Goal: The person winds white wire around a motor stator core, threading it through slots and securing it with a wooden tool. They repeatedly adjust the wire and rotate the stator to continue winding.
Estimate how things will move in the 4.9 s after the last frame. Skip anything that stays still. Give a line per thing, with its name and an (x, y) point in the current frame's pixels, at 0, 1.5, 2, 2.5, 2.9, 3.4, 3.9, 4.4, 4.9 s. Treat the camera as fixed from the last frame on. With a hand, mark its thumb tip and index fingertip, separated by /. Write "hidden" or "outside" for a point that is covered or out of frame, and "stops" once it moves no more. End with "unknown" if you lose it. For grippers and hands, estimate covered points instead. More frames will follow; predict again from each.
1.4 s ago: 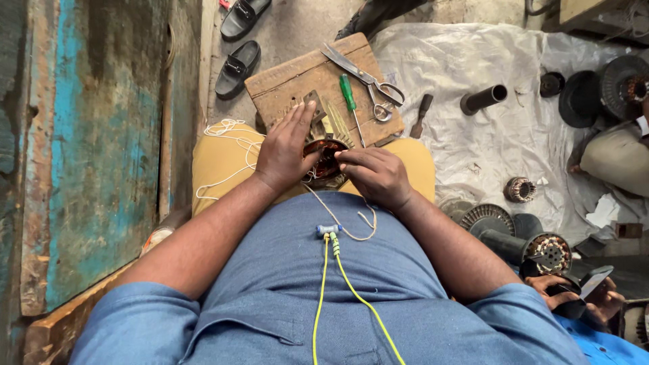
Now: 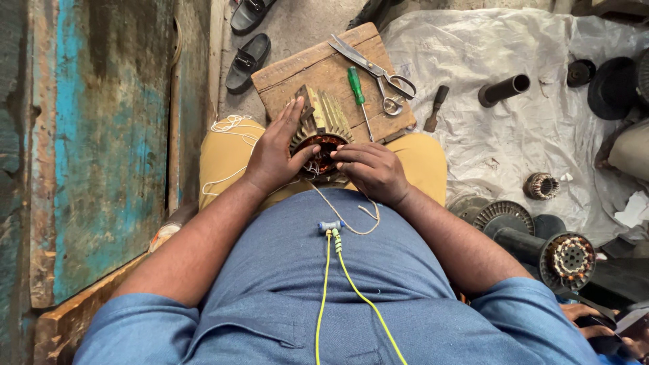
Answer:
right hand: (342, 169)/(341, 165) (334, 171)/(337, 171) (336, 171)/(337, 168) (336, 169)/(337, 165) (332, 166)/(330, 161) (330, 166)/(328, 161) (333, 167)/(332, 164) stops

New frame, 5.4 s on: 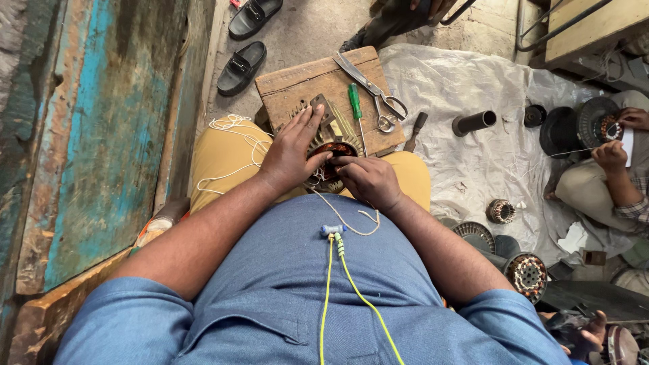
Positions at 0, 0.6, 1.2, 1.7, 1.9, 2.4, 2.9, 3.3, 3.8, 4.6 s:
finned motor stator with copper windings: (331, 149) (330, 150) (330, 149) (329, 148) (328, 148) (335, 140) (329, 123) (332, 115) (330, 106) (328, 116)
long white binding string: (320, 196) (319, 195) (320, 196) (321, 197) (320, 199) (325, 201) (307, 177) (311, 175) (324, 179) (313, 147)
left hand: (330, 157)/(319, 104) (330, 158)/(319, 106) (329, 156)/(317, 104) (328, 154)/(315, 102) (327, 153)/(313, 101) (334, 138)/(329, 87) (336, 104)/(332, 83) (327, 102)/(331, 78) (347, 152)/(358, 149) (318, 155)/(309, 142)
right hand: (342, 175)/(342, 171) (342, 174)/(346, 172) (341, 177)/(341, 174) (334, 166)/(336, 162) (331, 165)/(334, 161) (333, 160)/(331, 151) (338, 125)/(340, 119) (339, 122)/(334, 110) (338, 126)/(339, 119) (338, 120)/(338, 119)

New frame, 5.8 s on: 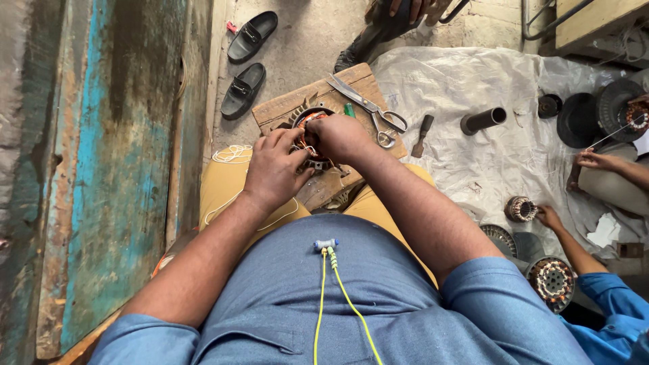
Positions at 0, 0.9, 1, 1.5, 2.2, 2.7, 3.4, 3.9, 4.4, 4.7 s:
long white binding string: (306, 150) (305, 148) (306, 149) (307, 149) (308, 148) (307, 147) (307, 148) (308, 150) (287, 197) (288, 195)
left hand: (309, 173)/(307, 155) (316, 178)/(311, 162) (317, 179)/(313, 162) (312, 181)/(307, 156) (318, 183)/(313, 159) (314, 174)/(303, 157) (318, 182)/(316, 158) (310, 160)/(308, 144) (314, 151)/(315, 141) (311, 149)/(309, 144)

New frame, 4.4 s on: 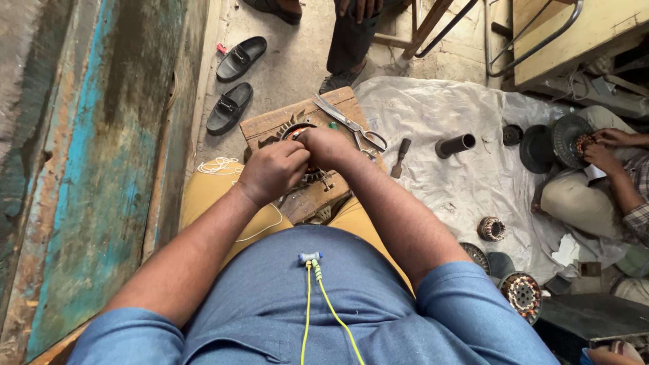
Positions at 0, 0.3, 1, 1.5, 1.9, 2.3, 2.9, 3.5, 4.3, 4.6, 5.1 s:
long white binding string: (276, 211) (277, 209) (278, 212) (315, 169) (314, 170) (315, 171) (316, 165) (309, 170) stops
left hand: (303, 165)/(304, 157) (300, 164)/(299, 159) (298, 159)/(300, 154) (301, 158)/(300, 154) (302, 157)/(301, 154) (305, 157)/(302, 154) (306, 157)/(309, 150) (301, 150)/(307, 139) (300, 162)/(307, 139) (298, 160)/(308, 140) (300, 154)/(310, 137)
right hand: (305, 160)/(299, 153) (305, 162)/(299, 155) (310, 159)/(310, 152) (302, 171)/(310, 167) (305, 171)/(310, 168) (305, 177)/(310, 171) (315, 178)/(319, 173) (315, 180)/(318, 180) (316, 185)/(318, 188) (320, 191)/(322, 195) (325, 196)/(325, 200)

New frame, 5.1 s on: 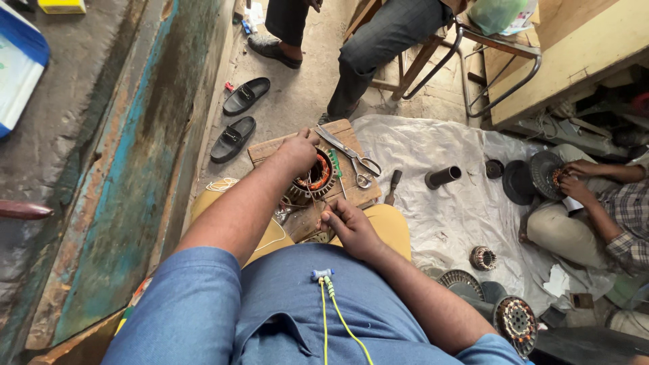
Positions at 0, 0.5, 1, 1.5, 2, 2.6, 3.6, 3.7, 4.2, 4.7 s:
left hand: (300, 176)/(310, 161) (300, 179)/(310, 165) (302, 181)/(309, 171) (303, 183)/(313, 173) (301, 180)/(309, 172) (301, 177)/(306, 175) (300, 179)/(305, 176) (300, 177)/(306, 176) (300, 180)/(306, 177) (311, 183)/(319, 172)
right hand: (325, 214)/(325, 217) (332, 218)/(331, 221) (331, 205)/(332, 205) (322, 210)/(323, 195) (324, 208)/(328, 206) (318, 208)/(319, 206) (318, 206)/(317, 200) (314, 204)/(317, 200) (311, 192)/(305, 198) (321, 184)/(318, 199)

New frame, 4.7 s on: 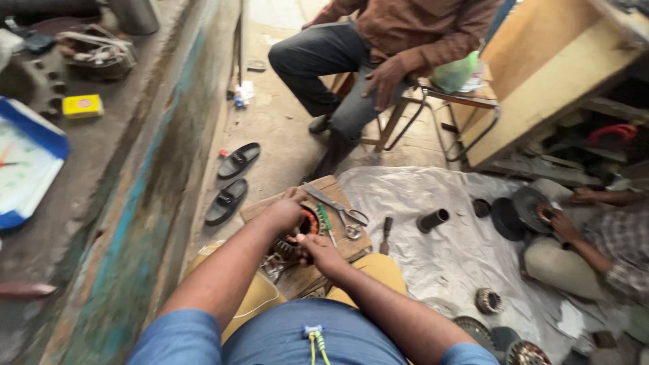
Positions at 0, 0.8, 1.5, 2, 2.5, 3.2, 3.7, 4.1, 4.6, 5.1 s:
long white binding string: (292, 238) (291, 236) (260, 232) (188, 273) (255, 289) (276, 290) (270, 280) stops
left hand: (292, 234)/(299, 222) (284, 233)/(288, 226) (254, 200)/(261, 206) (128, 193)/(100, 158) (277, 233)/(277, 204) (279, 259)/(289, 244) (263, 147)/(273, 133) (336, 197)/(339, 158) (279, 256)/(278, 200) (283, 257)/(280, 205)
right hand: (299, 235)/(299, 250) (298, 241)/(297, 255) (294, 248)/(286, 255) (292, 247)/(288, 254) (291, 253)/(290, 261) (321, 247)/(325, 241) (497, 141)/(479, 126) (358, 172)/(353, 156) (317, 249)/(321, 217) (309, 263)/(306, 226)

